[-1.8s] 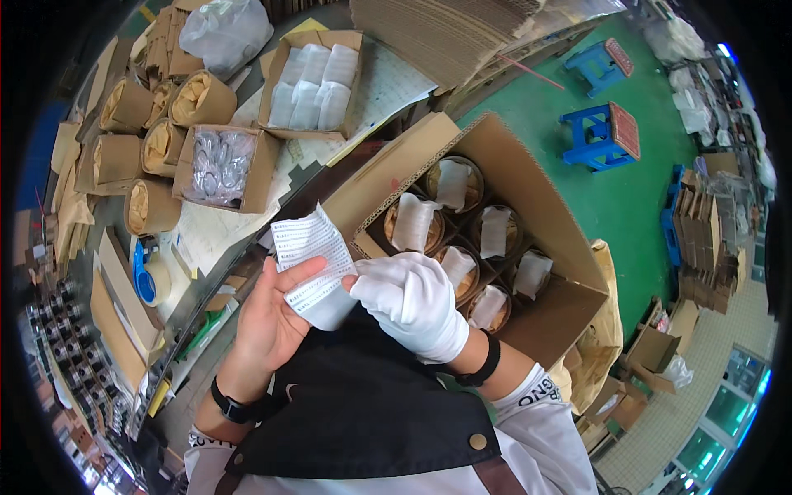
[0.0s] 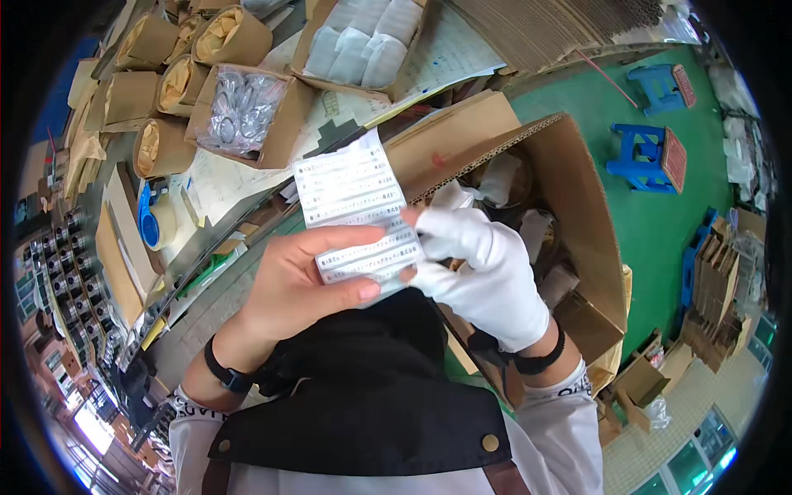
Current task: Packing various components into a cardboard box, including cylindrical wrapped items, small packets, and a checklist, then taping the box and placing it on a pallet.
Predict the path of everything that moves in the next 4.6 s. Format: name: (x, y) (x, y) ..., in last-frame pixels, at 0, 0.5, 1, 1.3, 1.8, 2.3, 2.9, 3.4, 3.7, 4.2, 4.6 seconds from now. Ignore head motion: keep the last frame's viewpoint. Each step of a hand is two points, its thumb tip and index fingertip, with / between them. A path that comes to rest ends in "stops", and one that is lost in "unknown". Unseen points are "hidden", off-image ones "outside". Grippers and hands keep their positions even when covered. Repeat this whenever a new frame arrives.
white printed label sheet: (356, 217) (377, 228) (319, 222) (344, 220) (361, 324) (328, 266) (345, 275) (365, 279) (414, 319) (430, 358) (364, 290)
narrow white label strip: hidden hidden hidden hidden hidden (493, 280) (483, 283) (475, 268) (477, 270) stops
narrow white label strip: hidden hidden hidden hidden hidden hidden hidden hidden hidden (460, 357) (539, 247)
left hand: (371, 287)/(382, 236) (338, 229)/(387, 240) (281, 217)/(311, 201) (344, 261)/(341, 201) (321, 298)/(374, 320) (287, 265)/(324, 258) (334, 296)/(344, 270) (361, 314)/(361, 269) (409, 359)/(419, 294) (394, 303)/(437, 321) (297, 258)/(340, 247)
right hand: (409, 279)/(410, 217) (417, 279)/(428, 277) (506, 184)/(522, 168) (500, 202)/(518, 179) (401, 363)/(394, 358) (505, 281)/(506, 276) (485, 289)/(500, 278) (467, 282)/(499, 265) (462, 359)/(489, 313) (470, 372)/(485, 378) (551, 247)/(553, 241)

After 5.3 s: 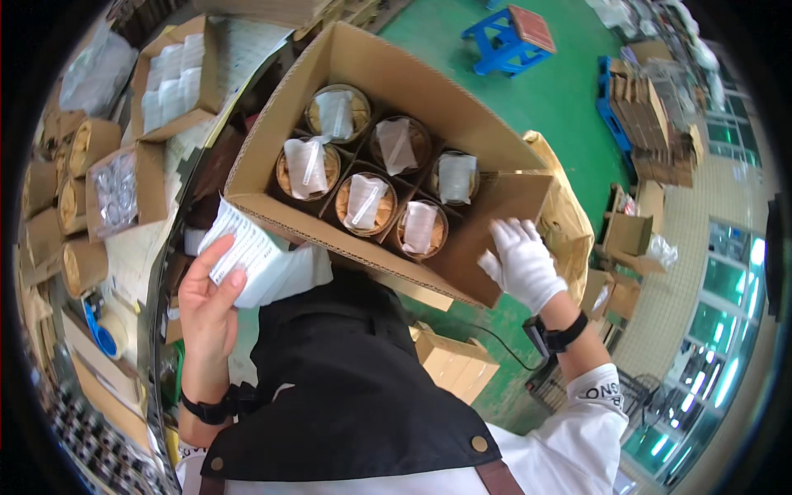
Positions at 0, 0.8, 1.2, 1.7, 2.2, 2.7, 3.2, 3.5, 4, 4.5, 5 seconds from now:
white printed label sheet: (254, 257) (337, 303) (366, 326) (389, 312) (311, 317) (323, 308) (337, 303) (367, 300) (386, 316) (381, 302) (317, 313)
narrow white label strip: hidden hidden (383, 334) (421, 313) (419, 210) (417, 228) stops
narrow white label strip: hidden hidden hidden hidden hidden hidden hidden hidden (409, 331) (421, 313) (448, 179)
left hand: (235, 279)/(225, 238) (334, 343)/(338, 278) (342, 312)/(374, 307) (370, 314)/(395, 301) (277, 329)/(298, 304) (294, 320)/(308, 295) (346, 323)/(321, 287) (373, 320)/(365, 290) (367, 310)/(388, 304) (349, 305)/(370, 293) (271, 329)/(285, 304)
right hand: (493, 253)/(494, 224) (401, 334)/(429, 263) (415, 340)/(424, 337) (448, 317)/(457, 311) (425, 216)/(429, 202) (436, 233)/(440, 219) (421, 228)/(439, 194) (411, 318)/(385, 258) (429, 320)/(427, 307) (442, 303)/(449, 298) (456, 168)/(466, 153)

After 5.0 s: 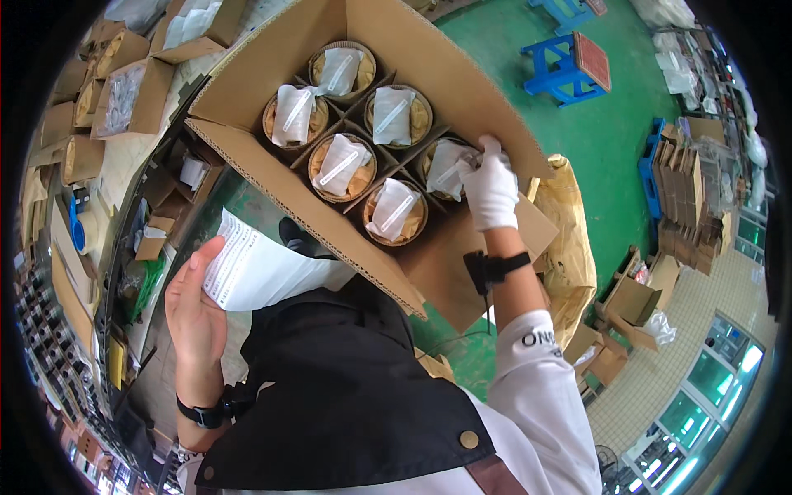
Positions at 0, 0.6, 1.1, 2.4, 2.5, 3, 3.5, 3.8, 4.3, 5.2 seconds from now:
bunch of clear zip bags with rings: hidden hidden hidden (109, 91) (99, 89) (120, 61) (252, 57) (375, 92) (332, 112) (207, 87)
small clear bag with ring: hidden hidden hidden hidden hidden (132, 80) (466, 182) (461, 169) stops
right hand: (462, 161)/(478, 148) (528, 227)/(538, 205) (492, 290)/(504, 280) (243, 120)/(248, 86) (235, 115)/(240, 84) (133, 67)/(148, 63) (477, 176)/(484, 179) (392, 131)/(390, 125) (386, 146)/(381, 143) (423, 135)/(426, 135)

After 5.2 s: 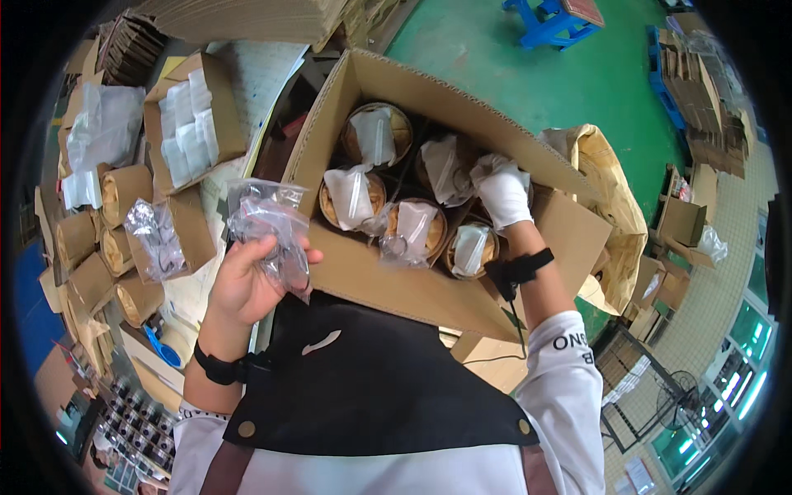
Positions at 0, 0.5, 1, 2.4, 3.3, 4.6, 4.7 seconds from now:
bunch of clear zip bags with rings: (269, 233) (244, 245) (246, 241) (245, 250) (332, 262) hidden hidden
small clear bag with ring: (402, 245) (402, 245) (408, 244) (414, 226) (414, 226) hidden hidden
left hand: (263, 237)/(286, 217) (240, 251)/(261, 225) (237, 248)/(259, 219) (239, 255)/(260, 228) (335, 265)/(349, 235) outside (194, 6)/outside
right hand: (468, 171)/(470, 168) (395, 155)/(393, 156) (406, 248)/(422, 237) (415, 193)/(420, 195) (485, 254)/(484, 248) (338, 9)/outside (393, 19)/outside

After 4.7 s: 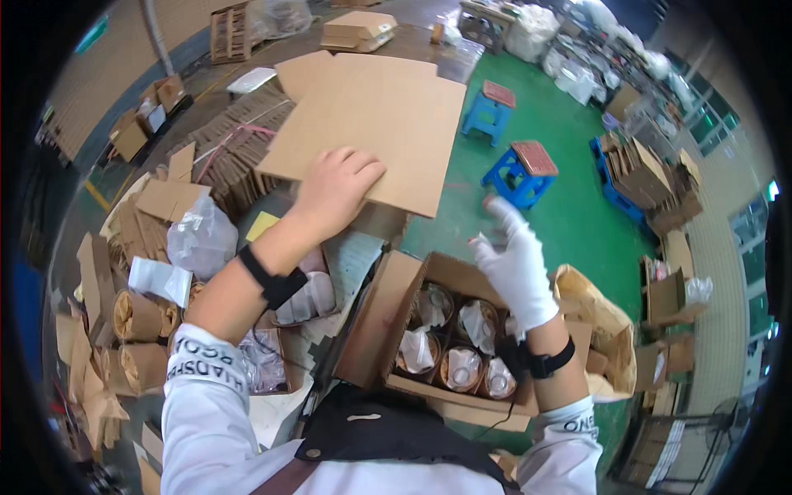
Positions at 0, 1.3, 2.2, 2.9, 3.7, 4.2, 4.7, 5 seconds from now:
large cardboard box: (468, 340) (473, 348) (462, 331) (440, 313) (460, 346) (463, 342) (454, 336) (452, 331)
blue tape dispenser: hidden hidden hidden (205, 458) (414, 353) (489, 343) (490, 342) (500, 348)
flat cardboard sheet: (365, 130) (512, 313) (512, 313) hidden hidden hidden hidden hidden
left hand: (369, 201)/(379, 165) (412, 308)/(405, 307) (456, 342)/(451, 320) (218, 457)/(198, 466) (423, 366)/(427, 355) (446, 326)/(441, 307) (439, 328)/(435, 305) (462, 326)/(467, 334)
right hand: (476, 239)/(494, 206) (572, 377)/(573, 371) (501, 273)/(502, 268) (443, 293)/(463, 275) (430, 331)/(420, 334) (486, 350)/(485, 329) (502, 352)/(504, 329) (506, 356)/(509, 333)

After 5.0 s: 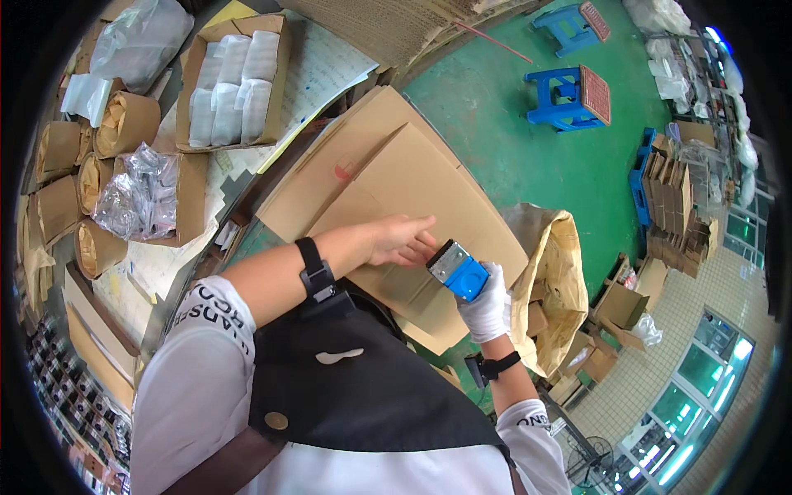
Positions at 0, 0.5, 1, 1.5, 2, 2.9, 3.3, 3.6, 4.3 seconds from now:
large cardboard box: (418, 225) (418, 225) (408, 226) (407, 229) (430, 249) (413, 222) (413, 222) (413, 222) (390, 194)
blue tape dispenser: (459, 271) (446, 262) (376, 207) (401, 219) (518, 337) (521, 320) (453, 242) hidden hidden
left hand: (430, 226)/(431, 237) (426, 229)/(426, 232) (351, 166)/(349, 171) (372, 154)/(373, 163) (473, 322)/(497, 302) (501, 321)/(507, 305) (437, 301)/(424, 255) unknown
right hand: (462, 288)/(479, 265) (457, 281)/(473, 250) (380, 239)/(392, 188) (416, 245)/(416, 251) (524, 352)/(520, 348) (522, 321)/(512, 319) (490, 325)/(505, 313) (464, 298)/(474, 284) (449, 277)/(438, 272)

